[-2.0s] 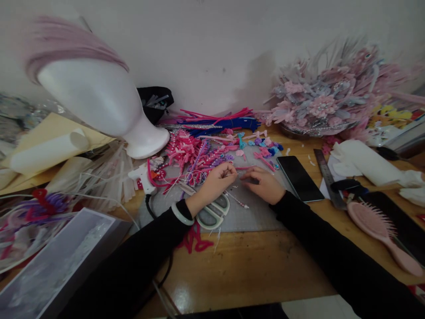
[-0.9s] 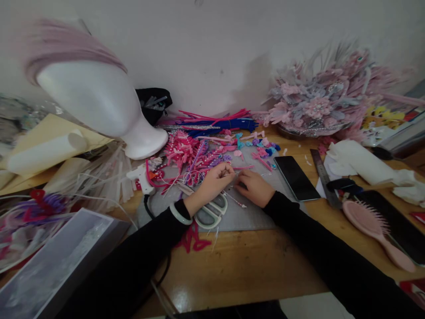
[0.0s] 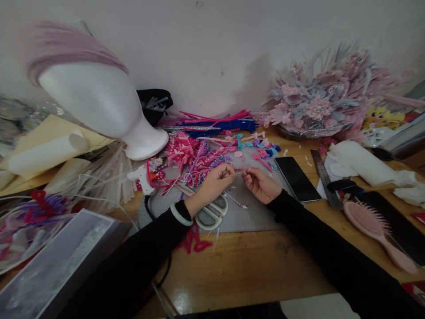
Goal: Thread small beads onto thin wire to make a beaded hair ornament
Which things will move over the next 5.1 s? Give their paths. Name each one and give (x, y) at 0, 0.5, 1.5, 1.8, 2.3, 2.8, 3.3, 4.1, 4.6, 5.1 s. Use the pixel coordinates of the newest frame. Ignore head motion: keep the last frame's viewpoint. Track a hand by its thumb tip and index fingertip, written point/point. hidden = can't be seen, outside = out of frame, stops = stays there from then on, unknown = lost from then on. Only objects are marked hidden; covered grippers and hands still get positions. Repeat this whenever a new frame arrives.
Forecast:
right hand: (246, 168)/(248, 171) (242, 173)/(244, 173) (240, 177)/(239, 173) (239, 177)/(240, 173) (239, 177)/(241, 175) stops

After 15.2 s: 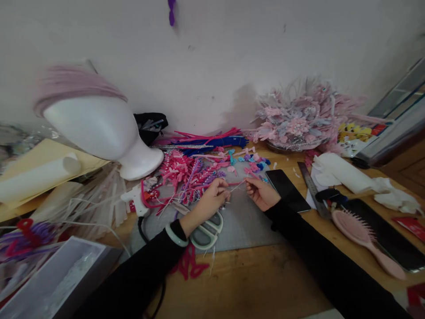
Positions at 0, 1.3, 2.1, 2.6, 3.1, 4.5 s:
thin white wire with beads: (236, 187) (228, 195) (242, 195) (242, 208) (233, 205) (225, 196)
left hand: (230, 192)/(228, 188) (231, 191)/(227, 186) (241, 200)/(241, 196) (249, 208)/(253, 214) (237, 194)/(240, 194) (231, 192)/(231, 196)
right hand: (245, 178)/(246, 180) (233, 190)/(231, 195) (246, 180)/(249, 181) (241, 185)/(244, 189) (235, 189)/(235, 193) (235, 192)/(234, 192)

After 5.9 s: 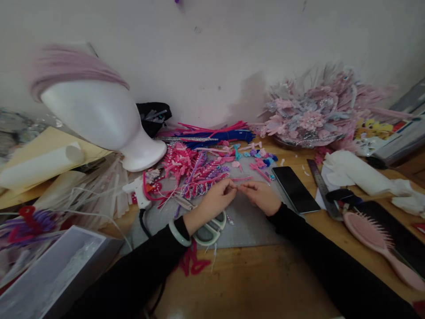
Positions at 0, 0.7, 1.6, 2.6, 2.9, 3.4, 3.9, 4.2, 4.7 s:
right hand: (238, 187)/(240, 193) (252, 190)/(256, 177) (245, 190)/(241, 184) (238, 189)/(235, 193) (238, 187)/(235, 192) (238, 186)/(234, 191) (243, 185)/(244, 184) (237, 186)/(241, 188) (237, 190)/(235, 187)

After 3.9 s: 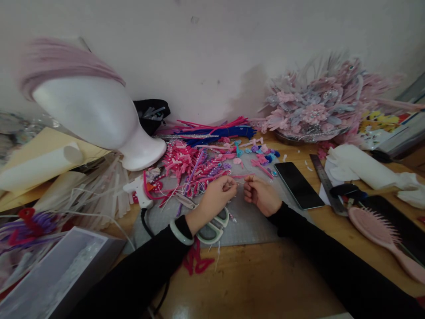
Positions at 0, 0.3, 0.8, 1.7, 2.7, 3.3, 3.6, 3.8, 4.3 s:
right hand: (246, 182)/(246, 181) (240, 183)/(244, 185) (240, 187)/(238, 184) (239, 186)/(235, 186) (239, 187)/(240, 192) (237, 185)/(239, 190) (238, 186)/(237, 182) stops

